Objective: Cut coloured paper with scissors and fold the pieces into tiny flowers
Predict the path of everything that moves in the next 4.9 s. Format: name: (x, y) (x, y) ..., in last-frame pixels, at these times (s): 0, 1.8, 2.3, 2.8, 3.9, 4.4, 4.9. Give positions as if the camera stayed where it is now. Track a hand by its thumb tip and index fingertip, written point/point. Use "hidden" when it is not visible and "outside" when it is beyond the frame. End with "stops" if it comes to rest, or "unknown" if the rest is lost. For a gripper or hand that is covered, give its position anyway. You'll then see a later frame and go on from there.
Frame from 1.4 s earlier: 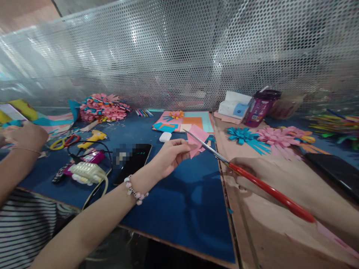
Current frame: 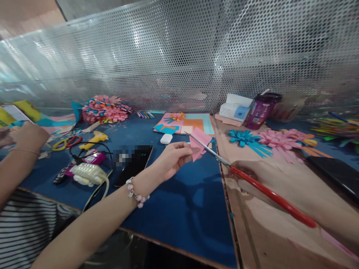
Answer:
large scissors with red and yellow handles: (238, 172) hidden (238, 172) (237, 173) (236, 174) (225, 182) (212, 187)
small pink paper piece: (199, 143) (198, 144) (198, 144) (198, 144) (195, 150) (173, 128) (174, 131)
left hand: (196, 151)/(189, 151) (196, 151)/(189, 152) (198, 151)/(194, 151) (199, 152)/(195, 151) (197, 151)/(195, 149) (176, 129)/(173, 131) (176, 131)/(173, 131)

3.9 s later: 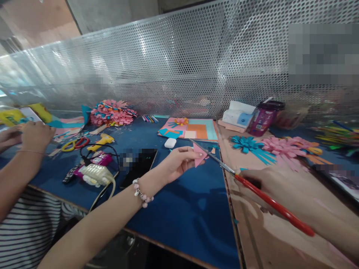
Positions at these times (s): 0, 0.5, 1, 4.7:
large scissors with red and yellow handles: (240, 179) (229, 188) (215, 191) (215, 191)
small pink paper piece: (200, 155) (179, 133) (179, 136) (191, 148)
left hand: (201, 156)/(199, 153) (182, 134)/(178, 136) (181, 135)/(178, 136) (195, 149)/(193, 149)
right hand: (254, 188)/(253, 194) (229, 186)/(235, 187) unknown

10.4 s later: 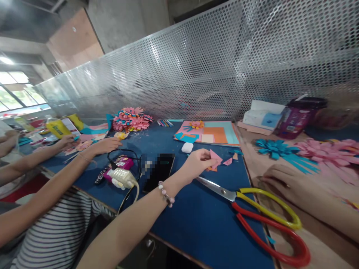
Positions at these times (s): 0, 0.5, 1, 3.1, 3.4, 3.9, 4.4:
left hand: (220, 162)/(217, 160) (221, 162)/(218, 160) (220, 162)/(218, 161) (214, 157)/(212, 151) (213, 155)/(216, 152) (211, 152)/(211, 145) (216, 157)/(219, 151)

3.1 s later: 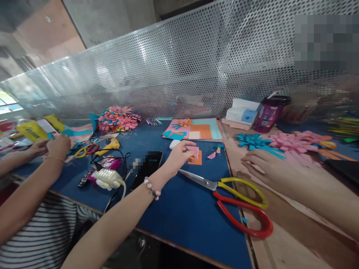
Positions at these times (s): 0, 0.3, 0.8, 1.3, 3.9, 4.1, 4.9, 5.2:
small pink paper piece: (192, 152) (195, 152) (195, 152) (197, 151) (198, 152) (197, 152) (203, 153) (203, 153)
left hand: (197, 151)/(196, 146) (196, 149)/(200, 147) (195, 147)/(195, 140) (199, 151)/(202, 145) (197, 152)/(199, 149) (197, 151)/(199, 148) (207, 157)/(206, 154) (207, 157)/(206, 155)
right hand: (244, 166)/(243, 167) (215, 159)/(212, 157) (203, 154)/(199, 156) (202, 150)/(203, 156) unknown

